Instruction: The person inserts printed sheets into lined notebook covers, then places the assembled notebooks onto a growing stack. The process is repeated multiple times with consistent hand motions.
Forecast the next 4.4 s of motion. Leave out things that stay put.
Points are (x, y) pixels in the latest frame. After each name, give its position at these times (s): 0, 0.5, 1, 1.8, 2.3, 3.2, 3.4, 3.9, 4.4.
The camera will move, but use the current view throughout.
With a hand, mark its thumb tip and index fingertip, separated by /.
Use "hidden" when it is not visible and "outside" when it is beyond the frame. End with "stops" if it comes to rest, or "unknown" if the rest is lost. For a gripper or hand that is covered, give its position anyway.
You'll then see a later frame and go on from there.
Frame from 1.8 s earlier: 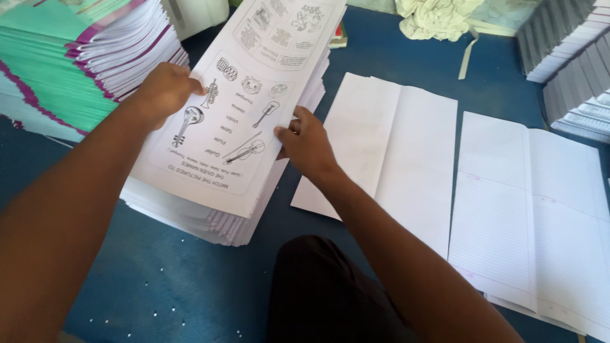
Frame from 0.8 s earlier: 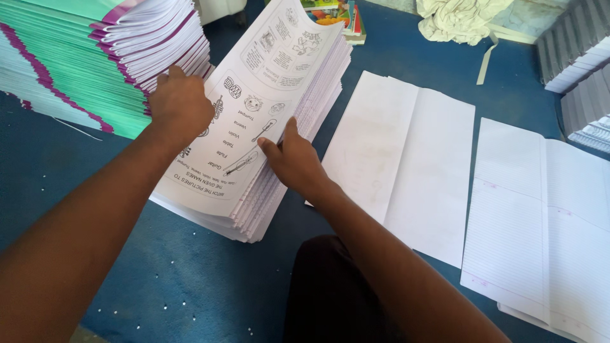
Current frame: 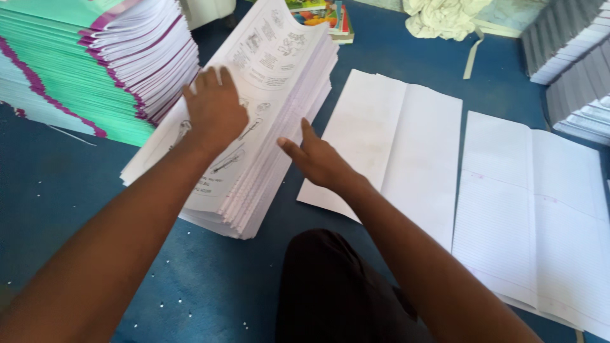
folded booklet with printed picture page: (246, 100) (225, 104) stops
left hand: (239, 110)/(219, 70) (368, 128)/(365, 99) (429, 202)/(428, 184) (450, 242)/(446, 225) (449, 242)/(443, 226) (469, 247)/(470, 244) (483, 234)/(473, 244) (477, 239)/(469, 244) (475, 241)/(465, 248)
right hand: (280, 138)/(309, 119) (406, 163)/(416, 157) (508, 239)/(513, 237) (506, 291)/(506, 275) (505, 290)/(503, 275) (530, 276)/(537, 262) (532, 279)/(535, 257) (555, 268)/(562, 259) outside

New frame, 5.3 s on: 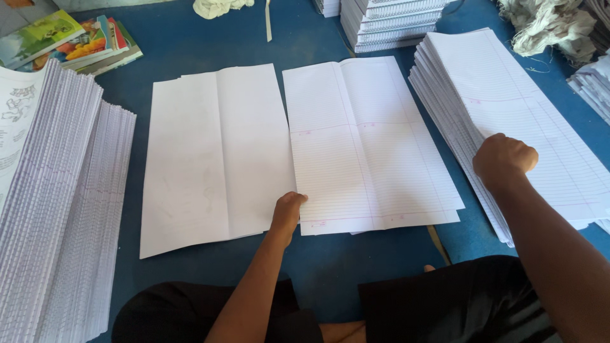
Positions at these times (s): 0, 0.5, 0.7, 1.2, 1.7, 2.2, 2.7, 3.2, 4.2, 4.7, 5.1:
lined double sheet: (362, 141) (360, 140) (359, 141) (357, 142) (348, 146) (348, 145) (349, 145) (331, 149) (374, 140) stops
folded bundle of lined pages: (507, 114) (507, 111) (509, 108) (423, 104) (394, 130) (394, 130) (395, 130) (382, 138) (415, 170) hidden hidden
left hand: (305, 196)/(309, 205) (303, 196)/(304, 207) (302, 195)/(303, 208) (301, 196)/(303, 208) (300, 197)/(302, 208) (297, 196)/(301, 208) (298, 196)/(302, 207) (315, 174)/(317, 184) (408, 182)/(403, 193) (357, 188)/(357, 189) (338, 195)/(339, 196)
right hand: (487, 156)/(498, 160) (483, 139)/(499, 121) (481, 118)/(490, 106) (443, 97)/(450, 72) (415, 128)/(423, 110) (414, 132)/(419, 120) (415, 132)/(419, 117) (405, 141)/(413, 128) (392, 145)/(409, 150) (405, 157)/(408, 152) (404, 156)/(404, 151)

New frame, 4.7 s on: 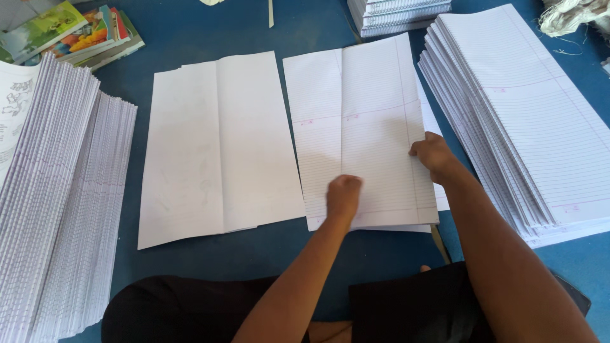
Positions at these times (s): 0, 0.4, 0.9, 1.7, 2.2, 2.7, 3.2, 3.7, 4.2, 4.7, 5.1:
lined double sheet: (381, 133) (381, 133) (377, 133) (377, 133) (355, 126) (295, 138) (290, 144) (288, 147) (288, 146) (285, 137) (257, 126)
white sheet with printed pictures: (220, 145) (220, 145) (220, 145) (220, 145) (220, 145) (220, 145) (216, 143) (218, 144) (210, 146) (211, 141) (200, 142)
left hand: (358, 182)/(359, 184) (338, 189)/(341, 190) (346, 182)/(349, 185) (328, 191)/(328, 195) (222, 184)/(224, 185) (158, 200)/(145, 200) (156, 211)/(142, 214) (154, 212)/(146, 216) (133, 209)/(132, 211) (154, 196)/(153, 201) (151, 180)/(153, 186)
right hand: (412, 151)/(415, 145) (410, 150)/(411, 144) (401, 153)/(412, 148) (398, 156)/(406, 148) (378, 150)/(385, 141) (317, 160)/(323, 153) (310, 169)/(317, 163) (309, 170)/(315, 165) (308, 172)/(315, 165) (306, 162)/(313, 156) (281, 145)/(287, 137)

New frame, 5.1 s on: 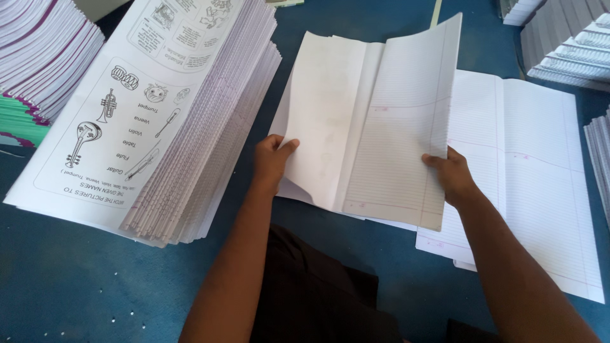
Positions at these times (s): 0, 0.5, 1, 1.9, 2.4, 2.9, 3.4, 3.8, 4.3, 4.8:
lined double sheet: (404, 129) (395, 128) (414, 141) hidden hidden hidden hidden hidden hidden hidden
white sheet with printed pictures: (348, 124) (352, 115) (385, 109) (395, 129) (396, 125) (394, 125) (398, 131) (398, 135) (408, 116) (418, 92)
left hand: (298, 142)/(294, 148) (340, 142)/(342, 145) (371, 158)/(376, 167) (356, 155)/(361, 161) (347, 165)/(348, 164) (354, 162)/(361, 164) (359, 169)/(364, 173) (359, 181)/(362, 183) (360, 145)/(368, 142) (380, 74)/(385, 73)
right hand: (426, 157)/(427, 151) (414, 153)/(415, 147) (411, 154)/(414, 149) (410, 158)/(410, 156) (419, 151)/(415, 151) (424, 148)/(424, 154) (436, 150)/(423, 162) (425, 168)/(424, 160) (437, 164)/(435, 150) (450, 162)/(450, 144)

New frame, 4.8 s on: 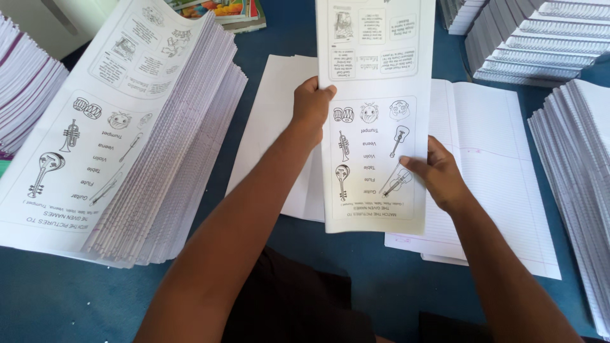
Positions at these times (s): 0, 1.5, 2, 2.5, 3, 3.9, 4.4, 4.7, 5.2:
white sheet with printed pictures: (374, 100) (387, 87) (391, 85) (383, 94) (385, 88) (236, 68) (150, 86) (126, 108) (135, 114)
left hand: (334, 86)/(339, 85) (329, 133)/(328, 123) (334, 140)/(340, 139) (321, 149)/(324, 151) (329, 147)/(334, 151) (175, 62)/(182, 58) (65, 87)/(52, 94) (49, 112)/(37, 104) (66, 114)/(55, 104)
right hand: (403, 159)/(402, 143) (413, 124)/(411, 106) (405, 135)/(404, 121) (399, 146)/(400, 130) (406, 153)/(406, 136) (267, 98)/(268, 74) (145, 112)/(162, 96) (119, 139)/(147, 112) (117, 140)/(134, 125)

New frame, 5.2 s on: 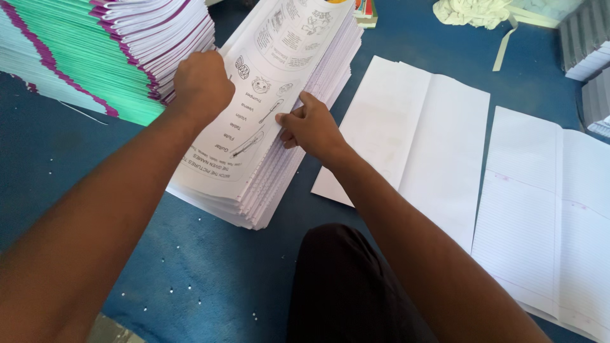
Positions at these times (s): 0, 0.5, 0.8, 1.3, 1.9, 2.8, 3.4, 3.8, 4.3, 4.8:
lined double sheet: (559, 214) (559, 214) (559, 214) (559, 214) (559, 214) (559, 214) (568, 226) (564, 225) (557, 224) (552, 226)
left hand: (222, 81)/(215, 71) (220, 83)/(212, 77) (234, 87)/(210, 37) (376, 114)/(379, 79) (438, 195)/(438, 168) (444, 237)/(444, 213) (444, 240)/(444, 217) (455, 237)/(454, 220) (505, 235)/(489, 252) (499, 255)/(491, 258)
right hand: (278, 115)/(286, 105) (276, 117)/(306, 94) (287, 112)/(311, 101) (403, 135)/(412, 127) (495, 193)/(494, 193) (503, 303)/(518, 274) (507, 299)/(512, 293) (530, 282)/(531, 279) (538, 278)/(536, 273) outside

